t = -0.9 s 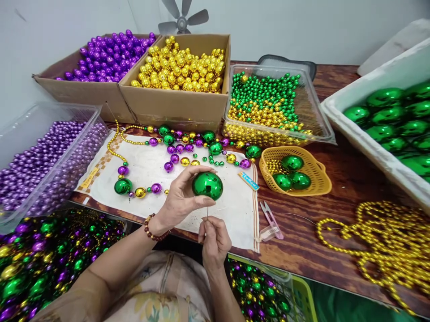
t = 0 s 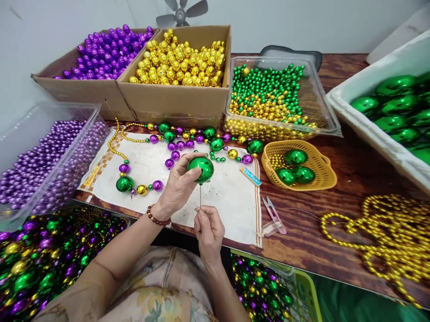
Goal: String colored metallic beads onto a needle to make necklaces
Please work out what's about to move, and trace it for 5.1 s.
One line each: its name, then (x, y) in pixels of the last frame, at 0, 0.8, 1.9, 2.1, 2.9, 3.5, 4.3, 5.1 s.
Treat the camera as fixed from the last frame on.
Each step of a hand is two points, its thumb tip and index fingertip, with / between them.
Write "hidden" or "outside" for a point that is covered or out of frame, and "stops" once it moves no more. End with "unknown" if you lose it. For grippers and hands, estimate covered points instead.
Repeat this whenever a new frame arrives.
large green metallic bead: (200, 169) (205, 181) (268, 160) (278, 157) stops
large green metallic bead: (296, 157) (296, 157) (326, 148) (330, 146) (229, 230) (204, 233) (139, 215) (145, 215)
long beading needle: (200, 196) (203, 206) (262, 220) (263, 219) (245, 179) (244, 200) (188, 216) (187, 216)
left hand: (202, 168)/(203, 157) (212, 192)/(208, 166) (315, 161)/(309, 150) (337, 147)/(327, 142) (231, 248)/(243, 210) (209, 243)/(206, 218) (156, 204)/(155, 178) (155, 203)/(161, 176)
right hand: (200, 211)/(194, 214) (202, 213)/(196, 214) (257, 235)/(248, 233) (257, 236)/(248, 233) (236, 197)/(236, 197) (233, 209)/(230, 208) (190, 249)/(186, 243) (190, 246)/(185, 241)

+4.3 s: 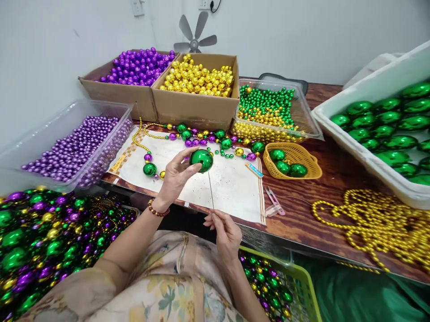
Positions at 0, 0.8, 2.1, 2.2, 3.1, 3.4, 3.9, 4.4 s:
large green metallic bead: (202, 161) (205, 162) (227, 187) (233, 187) (243, 189) stops
long beading needle: (211, 191) (209, 192) (227, 173) (234, 172) (242, 177) (240, 177) stops
left hand: (202, 165)/(199, 149) (202, 163)/(202, 149) (225, 190)/(222, 174) (227, 182)/(227, 172) (223, 157)/(226, 152) (189, 145)/(192, 145) (195, 155)/(194, 149) (201, 151)/(198, 146)
right hand: (214, 214)/(209, 212) (212, 214)/(207, 212) (222, 199)/(221, 201) (229, 198)/(228, 200) (240, 200)/(237, 203) stops

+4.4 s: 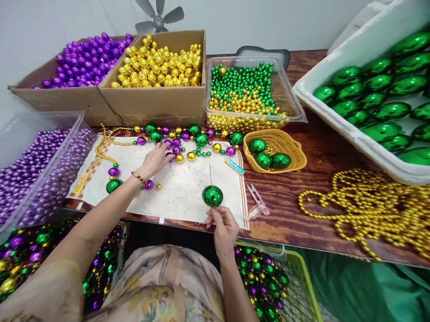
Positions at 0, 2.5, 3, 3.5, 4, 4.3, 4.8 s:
large green metallic bead: (212, 196) (211, 195) (210, 198) (209, 198) (210, 194) (198, 203) (189, 205)
long beading needle: (211, 181) (209, 181) (208, 183) (206, 183) (207, 180) (193, 189) (183, 188)
handful of small purple beads: hidden (67, 125) (119, 135) (164, 144) (202, 152) stops
small purple bead: hidden hidden hidden hidden hidden (174, 168) (167, 164)
left hand: (172, 154)/(169, 148) (72, 110)/(76, 108) (211, 152)/(216, 155) (212, 156)/(214, 152) (190, 156)/(186, 160) (174, 161)/(179, 164) (165, 158)/(166, 161)
right hand: (213, 208)/(211, 212) (210, 208)/(210, 210) (213, 209)/(210, 214) (214, 209)/(209, 214) (212, 207)/(210, 212) (202, 217)/(202, 222) (194, 221)/(194, 229)

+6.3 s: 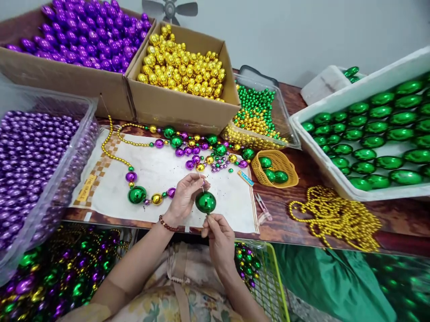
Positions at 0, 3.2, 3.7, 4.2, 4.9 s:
large green metallic bead: (206, 202) hidden (249, 251) stops
long beading needle: (204, 194) hidden (262, 209) (249, 208) (251, 206)
small purple bead: (203, 185) hidden (203, 203) stops
medium gold bead: (200, 167) (200, 167) (200, 167) (200, 167) (236, 191)
left hand: (205, 180)/(203, 178) (205, 198)/(202, 193) (192, 166)/(189, 157) (192, 167)/(192, 159) (244, 197)/(242, 186)
right hand: (209, 216)/(207, 223) (334, 234)/(336, 230) (256, 229)/(251, 224) (246, 227)/(241, 223) (250, 230)/(242, 225)

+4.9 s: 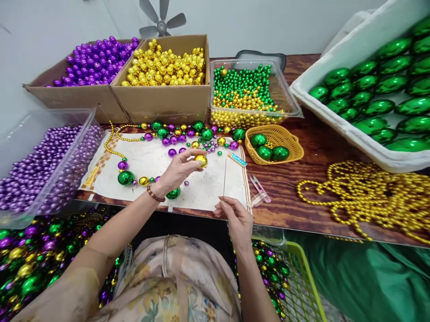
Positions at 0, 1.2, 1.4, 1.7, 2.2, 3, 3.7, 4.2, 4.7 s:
long beading needle: (225, 177) (204, 193) (204, 193) (205, 194) (209, 198) (228, 176) (225, 174) (213, 184) (211, 186)
medium gold bead: (201, 161) (201, 164) (201, 165) (201, 166) (209, 177) (226, 190) (225, 189) (218, 198) (217, 202)
left hand: (203, 163)/(206, 154) (197, 162)/(201, 155) (198, 163)/(201, 156) (199, 164)/(202, 157) (208, 181)/(207, 166) (222, 189)/(220, 177) (187, 144)/(191, 145) (201, 156)/(205, 155) (200, 157)/(205, 157)
right hand: (222, 201)/(219, 199) (207, 220)/(203, 217) (206, 219)/(202, 216) (206, 217)/(202, 214) (209, 214)/(203, 212) (222, 199)/(222, 200) (224, 199)/(222, 199) (222, 210)/(219, 210) (221, 214)/(218, 215)

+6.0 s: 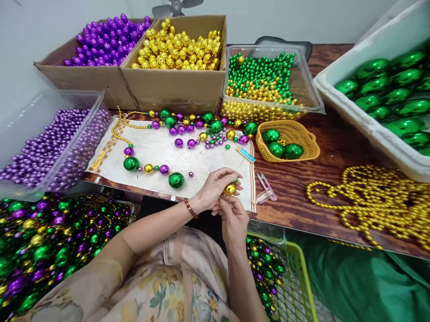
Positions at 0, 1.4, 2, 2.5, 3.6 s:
long beading needle: (237, 171) (228, 171) (215, 175) (207, 177) (211, 176)
medium gold bead: (230, 189) (224, 191) (215, 198) (209, 197) (212, 193)
small green bead: (234, 182) (225, 181) (215, 189) (208, 188) (212, 183)
medium purple bead: (191, 143) (212, 155) (209, 153) (206, 147) (211, 156)
left hand: (243, 172)/(239, 177) (215, 162)/(214, 145) (208, 158)/(210, 145) (203, 147)/(206, 138) (210, 159)/(212, 146)
right hand: (221, 198)/(221, 199) (222, 200)/(219, 203) (215, 208)/(211, 209) (211, 207)/(207, 211) (213, 203)/(208, 207)

